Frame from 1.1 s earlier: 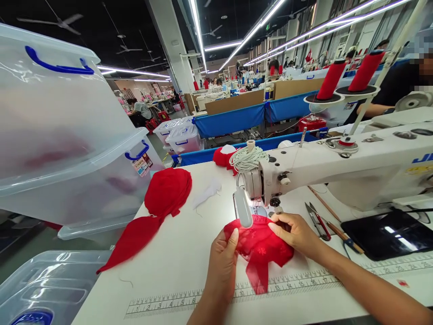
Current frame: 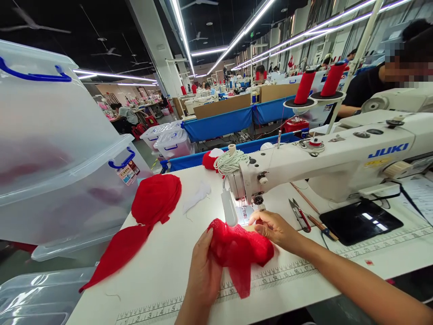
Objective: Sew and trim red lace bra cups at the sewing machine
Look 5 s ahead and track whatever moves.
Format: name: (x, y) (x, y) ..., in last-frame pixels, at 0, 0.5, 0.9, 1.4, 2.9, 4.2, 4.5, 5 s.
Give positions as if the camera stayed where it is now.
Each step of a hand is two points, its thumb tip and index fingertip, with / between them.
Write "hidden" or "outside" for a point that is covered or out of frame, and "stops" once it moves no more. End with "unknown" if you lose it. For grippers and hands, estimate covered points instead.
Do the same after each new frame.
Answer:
red lace bra cup: (240, 249) (246, 250) (238, 260) (256, 274) (248, 271) (212, 280) (252, 283) (258, 253)
left hand: (215, 228)/(220, 232) (220, 244)/(212, 243) (231, 255)/(233, 243) (238, 262)/(239, 250) (229, 254)/(232, 248) (215, 267)/(199, 232) (229, 262)/(219, 230) (227, 231)/(235, 231)
right hand: (253, 228)/(251, 229) (257, 244)/(249, 251) (244, 263)/(245, 264) (260, 227)/(264, 243) (271, 233)/(267, 222) outside/(242, 278) (253, 244)/(252, 248) (261, 220)/(262, 231)

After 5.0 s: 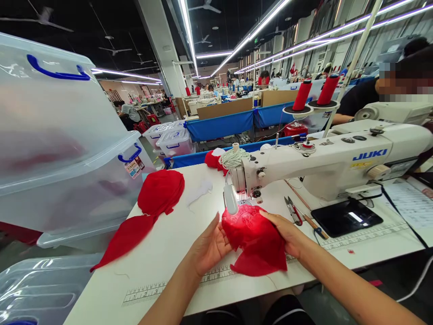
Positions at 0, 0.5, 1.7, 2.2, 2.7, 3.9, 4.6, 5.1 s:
red lace bra cup: (254, 239) (249, 247) (252, 240) (252, 239) (253, 240) (234, 233) (266, 245) (246, 242)
left hand: (228, 219)/(234, 220) (228, 222)/(236, 220) (236, 218)/(244, 220) (236, 220)/(243, 216) (238, 221)/(245, 223) (225, 243)/(221, 226) (247, 251)/(248, 234) (227, 218)/(223, 228)
right hand: (257, 212)/(258, 221) (257, 218)/(254, 218) (259, 210)/(262, 222) (259, 211)/(263, 222) (259, 212)/(258, 219) (250, 238)/(250, 248) (274, 222)/(271, 223) (260, 224)/(263, 224)

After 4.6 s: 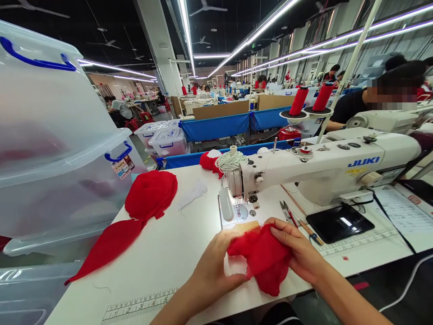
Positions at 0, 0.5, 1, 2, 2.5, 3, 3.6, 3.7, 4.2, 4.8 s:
red lace bra cup: (264, 255) (242, 251) (243, 249) (241, 249) (244, 246) (256, 242) (251, 237) (250, 238) (220, 288) (234, 255)
left hand: (244, 261)/(245, 242) (223, 225)/(218, 235) (222, 220)/(218, 233) (220, 220)/(216, 234) (222, 223)/(221, 229) (229, 229)/(236, 234) (223, 221)/(230, 223) (222, 221)/(228, 224) (185, 261)/(193, 263) (217, 226)/(222, 230)
right hand: (273, 230)/(269, 231) (257, 231)/(260, 231) (260, 221)/(260, 233) (261, 221)/(257, 228) (264, 218)/(262, 225) (262, 215)/(264, 223) (263, 216)/(263, 221) (263, 218)/(262, 219) (265, 313)/(247, 298) (251, 226)/(248, 228)

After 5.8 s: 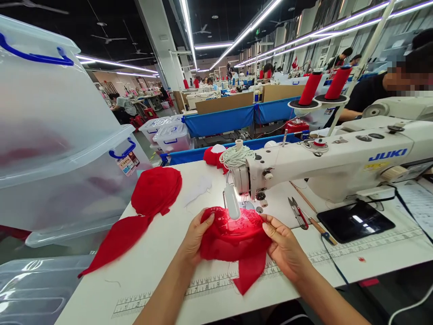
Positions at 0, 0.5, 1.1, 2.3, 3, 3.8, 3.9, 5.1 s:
red lace bra cup: (235, 241) (236, 239) (245, 242) (245, 241) (245, 239) (245, 246) stops
left hand: (218, 213)/(217, 213) (218, 213)/(217, 211) (226, 217)/(228, 226) (235, 210)/(237, 209) (242, 222)/(241, 201) (240, 224)/(243, 213) (242, 225)/(244, 214) (243, 224)/(242, 224)
right hand: (262, 223)/(259, 216) (263, 222)/(259, 215) (272, 217)/(274, 213) (254, 221)/(258, 230) (256, 219)/(258, 230) (254, 224)/(253, 224) (252, 226)/(251, 223) (254, 222)/(253, 229)

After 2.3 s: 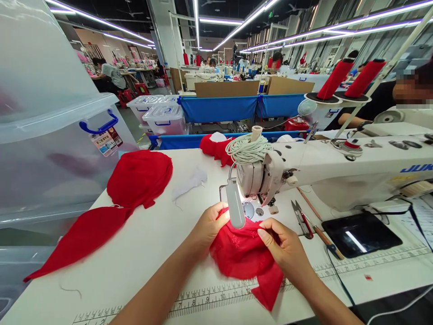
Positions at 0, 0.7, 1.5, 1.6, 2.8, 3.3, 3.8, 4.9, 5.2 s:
red lace bra cup: (246, 253) (247, 251) (245, 260) (243, 259) (245, 258) (233, 280) outside (138, 297) (176, 323)
red fabric bra cup piece: (85, 237) (85, 237) (85, 237) (85, 237) (85, 237) (85, 237) (122, 273) (148, 270) hidden
left hand: (236, 214)/(239, 212) (245, 230)/(243, 203) (243, 234)/(246, 218) (245, 234)/(246, 219) (246, 234)/(243, 231) (218, 251)/(225, 234) (154, 302)/(161, 271) (125, 276)/(123, 259) (174, 277)/(193, 271)
right hand: (259, 229)/(262, 240) (261, 228)/(261, 239) (258, 233)/(256, 231) (255, 236)/(255, 231) (259, 231)/(257, 239) (254, 271)/(248, 266) outside (163, 266)/(167, 248) (152, 279)/(164, 274)

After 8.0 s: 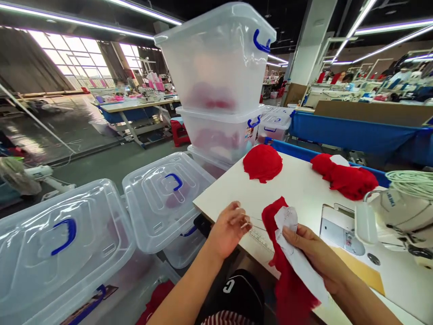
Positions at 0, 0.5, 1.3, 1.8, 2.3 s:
red lace bra cup: (288, 266) (229, 248) (148, 297) (134, 317) (135, 314)
white paper slip: (298, 250) (219, 225) (135, 272) (114, 313) (115, 312)
thin white band loop: (246, 222) (196, 233) hidden hidden hidden
clear lidded bin with blue handle: (61, 253) (61, 253) (61, 253) (61, 253) (47, 268)
left hand: (245, 211)/(245, 212) (228, 272)/(223, 233) (98, 291)/(90, 277) (82, 297)/(86, 284) outside/(69, 300)
right hand: (279, 228)/(277, 234) (211, 220)/(208, 214) (127, 279)/(132, 265) (112, 319)/(110, 312) (118, 314)/(112, 312)

